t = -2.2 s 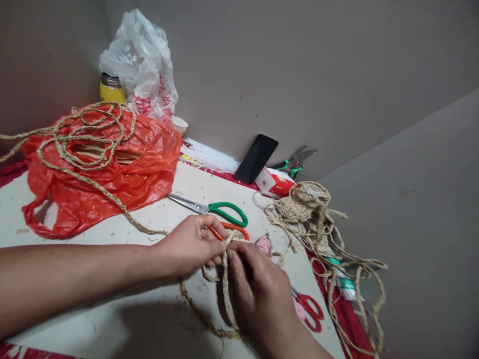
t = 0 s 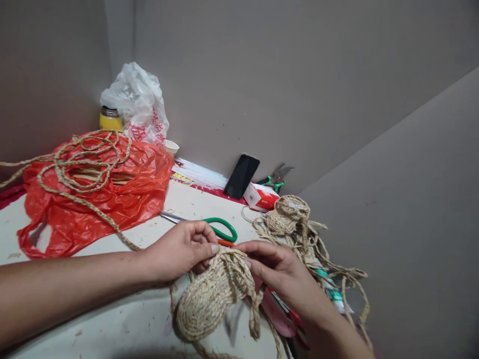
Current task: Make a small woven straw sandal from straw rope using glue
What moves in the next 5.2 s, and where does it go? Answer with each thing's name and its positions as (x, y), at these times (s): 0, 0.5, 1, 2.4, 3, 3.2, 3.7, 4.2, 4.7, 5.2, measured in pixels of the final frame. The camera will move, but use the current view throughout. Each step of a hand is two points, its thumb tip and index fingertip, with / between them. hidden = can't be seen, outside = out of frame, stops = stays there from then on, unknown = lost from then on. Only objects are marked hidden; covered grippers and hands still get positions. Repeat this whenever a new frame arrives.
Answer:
small woven straw sandal: (211, 293) (215, 282) (213, 283) (219, 283) (220, 300) (219, 299) (224, 262) (226, 265) (228, 270) (218, 279)
left hand: (226, 247)/(217, 249) (219, 261)/(229, 249) (220, 255)/(230, 250) (230, 263)/(234, 240) (230, 275)/(243, 273) (229, 275)/(239, 267) (216, 257)/(224, 252) (217, 269)/(225, 273) (219, 274)/(234, 254) (219, 266)/(233, 267)
right hand: (239, 260)/(233, 255) (240, 256)/(230, 245) (239, 259)/(230, 248) (245, 253)/(239, 241) (236, 266)/(228, 262) (235, 264)/(229, 253) (239, 278)/(244, 272) (239, 269)/(239, 267) (240, 270)/(238, 267) (237, 268)/(231, 266)

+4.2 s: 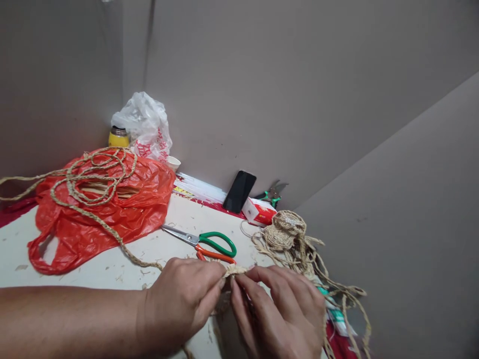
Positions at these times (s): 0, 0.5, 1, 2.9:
small woven straw sandal: (227, 279) (228, 284) (219, 293) (228, 292)
left hand: (218, 284)/(225, 288) (220, 288)/(234, 269) (220, 280)/(233, 282) (210, 288)/(229, 277)

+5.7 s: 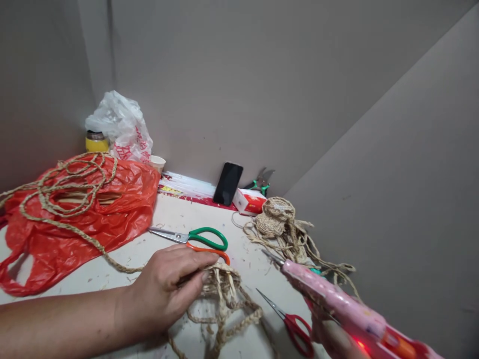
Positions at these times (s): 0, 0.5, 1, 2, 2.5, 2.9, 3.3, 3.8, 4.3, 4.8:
small woven straw sandal: (213, 286) (210, 296) (209, 284) (210, 312) (212, 313) (190, 300) stops
pink hot glue gun: hidden hidden (297, 287) (252, 301) stops
left hand: (201, 276)/(220, 260) (206, 269)/(218, 264) (201, 267)/(200, 224) (202, 299)/(217, 243) (204, 298)/(209, 235) (196, 233)/(208, 226) (209, 272)/(253, 316) (219, 267)/(237, 273) (177, 228)/(176, 214) (182, 240)/(170, 232)

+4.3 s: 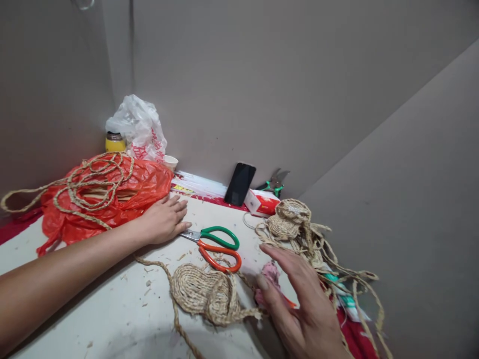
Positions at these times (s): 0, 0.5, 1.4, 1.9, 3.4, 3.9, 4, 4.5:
small woven straw sandal: (206, 294) (206, 294) (216, 300) (224, 303) (216, 294) (211, 302) (209, 304) (208, 315)
left hand: (190, 226)/(188, 212) (195, 237)/(183, 229) (204, 291)/(216, 271) (214, 304)/(237, 260) (226, 261)/(225, 243) (230, 270)/(229, 250) (230, 272)/(229, 251) (233, 284)/(232, 256)
right hand: (264, 278)/(263, 252) (261, 274)/(258, 252) (250, 296)/(233, 272) (249, 293)/(238, 268) (255, 281)/(251, 256) (245, 282)/(240, 260) (239, 287)/(234, 268) (235, 294)/(234, 303)

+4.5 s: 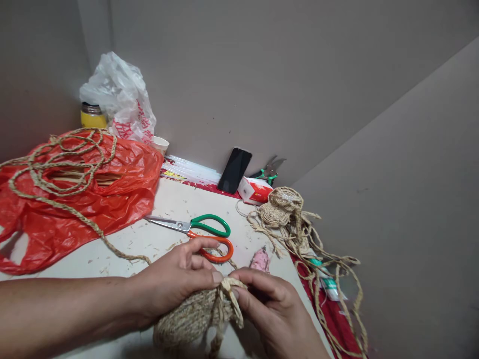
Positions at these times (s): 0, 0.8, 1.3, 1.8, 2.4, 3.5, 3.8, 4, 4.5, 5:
small woven straw sandal: (198, 316) (200, 316) (207, 289) (218, 282) (222, 282) (220, 296) (219, 297) (217, 299) stops
left hand: (227, 279)/(225, 247) (216, 254)/(221, 246) (218, 276)/(215, 230) (217, 286)/(219, 237) (218, 275)/(222, 235) (224, 288)/(220, 281) (223, 293)/(220, 289) (223, 295)/(220, 292) (225, 301)/(219, 296) (224, 306)/(218, 297)
right hand: (229, 288)/(226, 296) (228, 290)/(229, 298) (251, 277)/(249, 260) (242, 300)/(233, 290) (244, 299)/(236, 296) (240, 304)/(232, 297) (239, 295)/(239, 298) (240, 306)/(237, 305) (242, 310)/(233, 305) (244, 313)/(233, 314)

